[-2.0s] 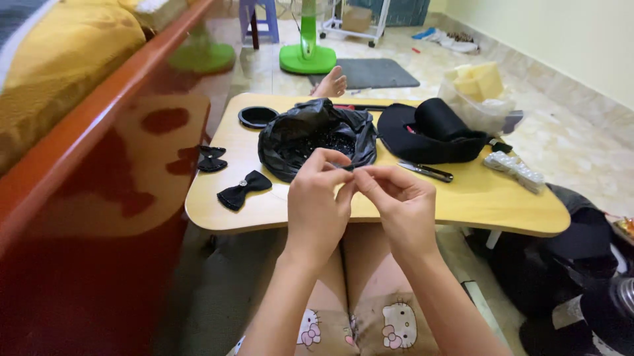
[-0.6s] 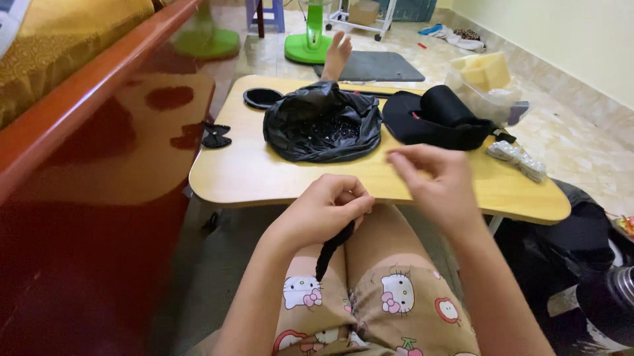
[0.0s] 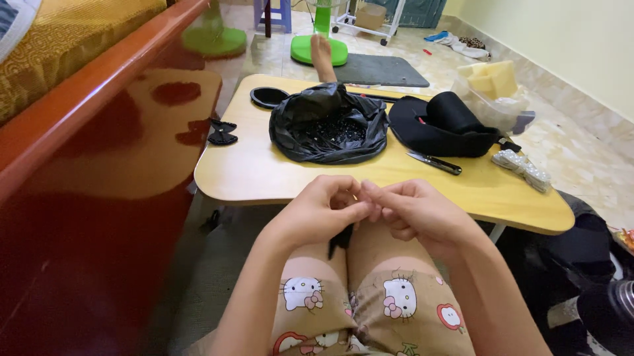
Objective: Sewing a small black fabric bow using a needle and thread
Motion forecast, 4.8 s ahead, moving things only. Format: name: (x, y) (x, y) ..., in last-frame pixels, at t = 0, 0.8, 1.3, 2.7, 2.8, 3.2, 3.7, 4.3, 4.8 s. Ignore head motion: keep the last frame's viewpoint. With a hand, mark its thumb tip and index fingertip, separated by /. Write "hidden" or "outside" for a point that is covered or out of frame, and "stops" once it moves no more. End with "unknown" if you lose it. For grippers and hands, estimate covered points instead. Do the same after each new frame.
black fabric bow with rhinestone: (342, 237) (355, 222) (357, 220) (360, 216) (361, 218) (363, 216) (360, 212) (364, 216) (364, 210)
left hand: (367, 211)/(371, 208) (359, 209)/(361, 201) (359, 212)/(360, 202) (363, 188)/(363, 184) (365, 192)/(362, 188) (364, 191)/(364, 187) (362, 185)/(362, 181) (365, 191)/(364, 187) (371, 194)/(366, 179)
right hand: (364, 187)/(374, 220) (371, 198)/(373, 200) (371, 194)/(370, 194) (368, 187)/(372, 186) (368, 188)/(373, 187) (371, 180)/(375, 183) (374, 184)/(374, 179) (373, 187)/(373, 180) (376, 184)/(379, 179)

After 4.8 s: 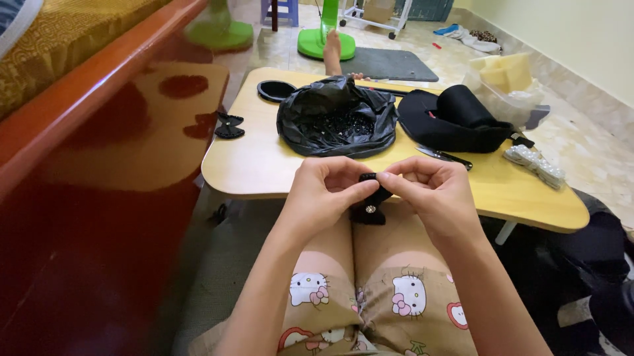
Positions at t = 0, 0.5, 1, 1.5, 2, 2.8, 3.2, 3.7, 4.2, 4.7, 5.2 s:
black fabric bow with rhinestone: (371, 204) (373, 206) (371, 201) (312, 186) (274, 182) (282, 180) (286, 177) (348, 187) (358, 188) (359, 186) (360, 182)
sewing needle with thread: hidden hidden (381, 169) (394, 169) (426, 166) (480, 145) (454, 141) (347, 174) (358, 169) (360, 169) (365, 167)
left hand: (377, 189)/(373, 174) (376, 183)/(376, 174) (369, 176)/(372, 166) (308, 164)/(311, 157) (264, 162)/(266, 156) (270, 159)/(274, 156) (274, 157)/(278, 152) (342, 165)/(347, 161) (348, 162)/(351, 159) (354, 160)/(357, 162) (358, 162)/(362, 166)
right hand: (383, 178)/(386, 174) (386, 179)/(390, 171) (390, 174)/(392, 168) (398, 167)/(397, 171) (428, 166)/(430, 171) (487, 142)/(473, 155) (465, 139)/(447, 155) (357, 180)/(348, 173) (371, 177)/(362, 168) stops

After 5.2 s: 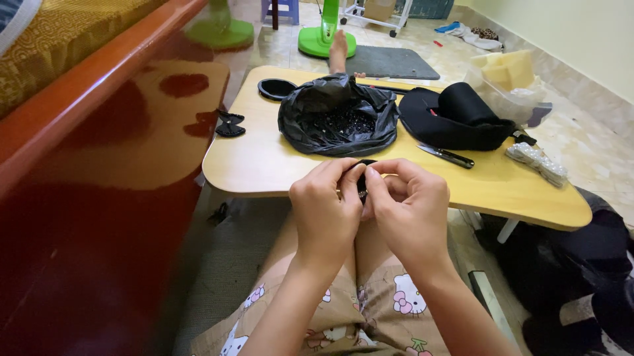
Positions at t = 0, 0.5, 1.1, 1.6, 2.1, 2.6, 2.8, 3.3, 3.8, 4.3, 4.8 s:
black fabric bow with rhinestone: (362, 183) (371, 198) (386, 203) (320, 185) (349, 219) (366, 227) (365, 213) (353, 204) (356, 204) (361, 209) (363, 214)
sewing needle with thread: (367, 167) (374, 156) (445, 145) (519, 155) (365, 187) hidden hidden hidden hidden hidden (384, 183)
left hand: (359, 163)/(363, 167) (376, 170)/(383, 171) (383, 188)/(389, 191) (316, 175)/(318, 165) (357, 200)/(362, 194) (372, 204)/(374, 195) (368, 192)/(372, 183) (362, 181)/(365, 173) (367, 179)/(365, 173) (371, 189)/(369, 181) (375, 195)/(374, 189)
right hand: (374, 177)/(362, 171) (382, 161)/(389, 165) (449, 137)/(434, 151) (504, 162)/(519, 147) (380, 182)/(370, 184) (383, 191)/(387, 203) (388, 178)/(391, 191) (381, 179)/(383, 192) (380, 184)/(384, 196) (397, 167)/(388, 168) (386, 179)/(386, 175)

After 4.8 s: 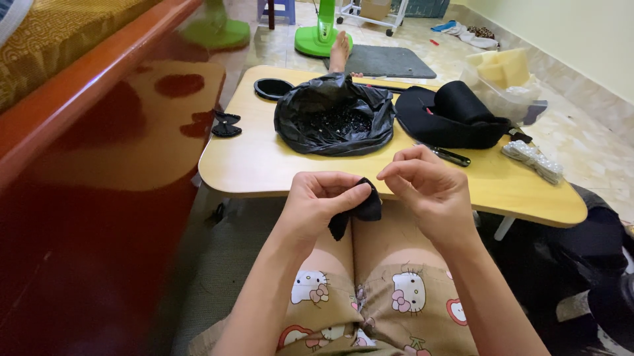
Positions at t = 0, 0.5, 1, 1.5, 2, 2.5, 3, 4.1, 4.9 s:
black fabric bow with rhinestone: (357, 209) (359, 210) (359, 212) (360, 212) (358, 212) (358, 212) (357, 207) (357, 215) (299, 212)
sewing needle with thread: (377, 178) (376, 182) (377, 186) (378, 186) (377, 187) (378, 187) (371, 179) (370, 187) (415, 162)
left hand: (369, 190)/(368, 184) (370, 192)/(370, 185) (371, 194)/(369, 185) (373, 194)/(372, 186) (369, 193)/(371, 187) (367, 193)/(368, 186) (364, 187)/(366, 182) (372, 201)/(370, 191) (314, 197)/(313, 191)
right hand: (380, 174)/(380, 170) (378, 179)/(378, 180) (381, 179)/(377, 181) (376, 182)/(376, 182) (374, 183)/(373, 180) (376, 183)/(373, 179) (373, 178)/(373, 171) (377, 171)/(371, 183) (421, 164)/(413, 161)

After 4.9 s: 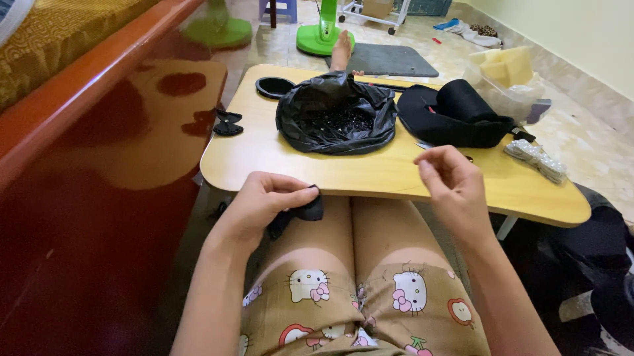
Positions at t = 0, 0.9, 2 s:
black fabric bow with rhinestone: (298, 212) (325, 221) (322, 227)
sewing needle with thread: (415, 161) (354, 193) (355, 207)
left hand: (313, 196)/(313, 190) (339, 204)/(344, 202) (345, 210)/(347, 214)
right hand: (421, 163)/(414, 159) (364, 181)/(360, 186) (362, 193)/(357, 198)

